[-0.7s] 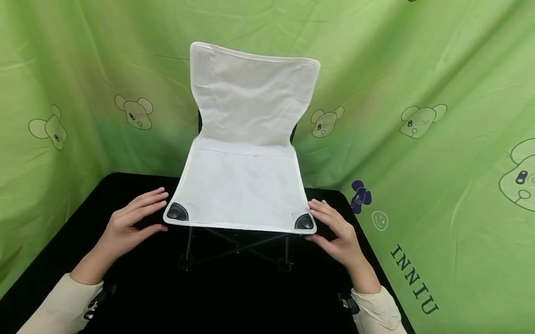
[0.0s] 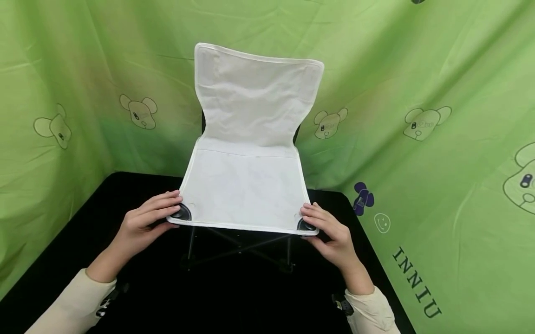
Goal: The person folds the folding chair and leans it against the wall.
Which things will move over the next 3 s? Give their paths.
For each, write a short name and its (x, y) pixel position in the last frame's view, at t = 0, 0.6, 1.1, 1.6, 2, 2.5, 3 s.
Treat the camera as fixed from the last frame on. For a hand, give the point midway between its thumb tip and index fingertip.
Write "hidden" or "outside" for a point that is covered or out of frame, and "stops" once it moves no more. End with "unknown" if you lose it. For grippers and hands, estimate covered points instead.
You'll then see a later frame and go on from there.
left hand: (191, 218) (194, 217) (195, 214) (195, 211) (197, 210) (199, 207) (202, 201)
right hand: (318, 226) (318, 228) (317, 225) (316, 223) (314, 220) (313, 216) (312, 213)

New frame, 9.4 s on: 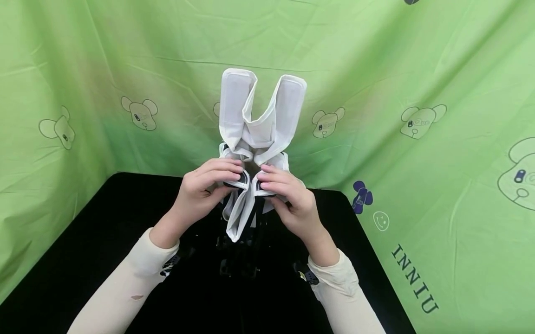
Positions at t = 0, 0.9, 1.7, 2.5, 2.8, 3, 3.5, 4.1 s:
left hand: (253, 184) (237, 184) (220, 206) (231, 227) (236, 232) (238, 234) (239, 241) (243, 241)
right hand: (278, 191) (294, 195) (316, 211) (305, 224) (298, 227) (294, 229) (281, 238) (272, 243)

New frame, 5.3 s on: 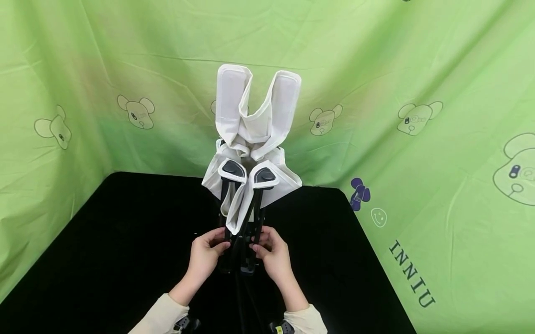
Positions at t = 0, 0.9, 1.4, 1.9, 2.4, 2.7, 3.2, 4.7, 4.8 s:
white folding chair: (250, 165) (250, 158) (249, 153) (248, 153) (246, 152) (245, 151) (245, 149) (247, 142) (247, 142)
left hand: (244, 236) (243, 226) (243, 222) (244, 220) (245, 217) (246, 215) (245, 211) (245, 200) (245, 199)
right hand: (268, 238) (267, 229) (266, 224) (266, 222) (267, 219) (267, 216) (267, 212) (267, 201) (267, 201)

